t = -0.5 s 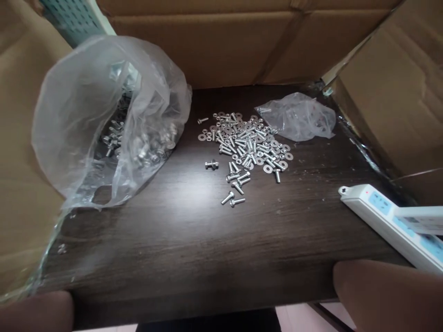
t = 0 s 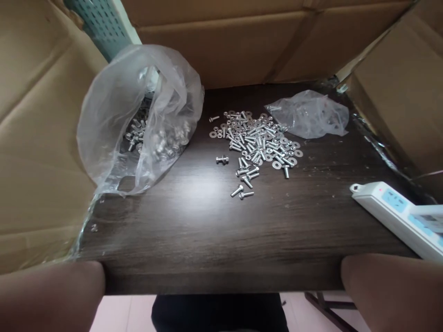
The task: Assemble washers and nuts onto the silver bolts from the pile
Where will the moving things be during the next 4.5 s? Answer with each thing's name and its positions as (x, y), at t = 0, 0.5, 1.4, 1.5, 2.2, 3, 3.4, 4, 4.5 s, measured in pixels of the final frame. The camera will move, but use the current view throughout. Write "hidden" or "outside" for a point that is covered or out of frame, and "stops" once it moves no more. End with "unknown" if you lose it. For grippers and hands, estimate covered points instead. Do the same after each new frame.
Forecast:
silver bolt with washer and nut: (222, 160) (222, 160) (218, 156) (218, 157) (225, 155) (225, 154) (226, 152) (225, 153) (223, 151)

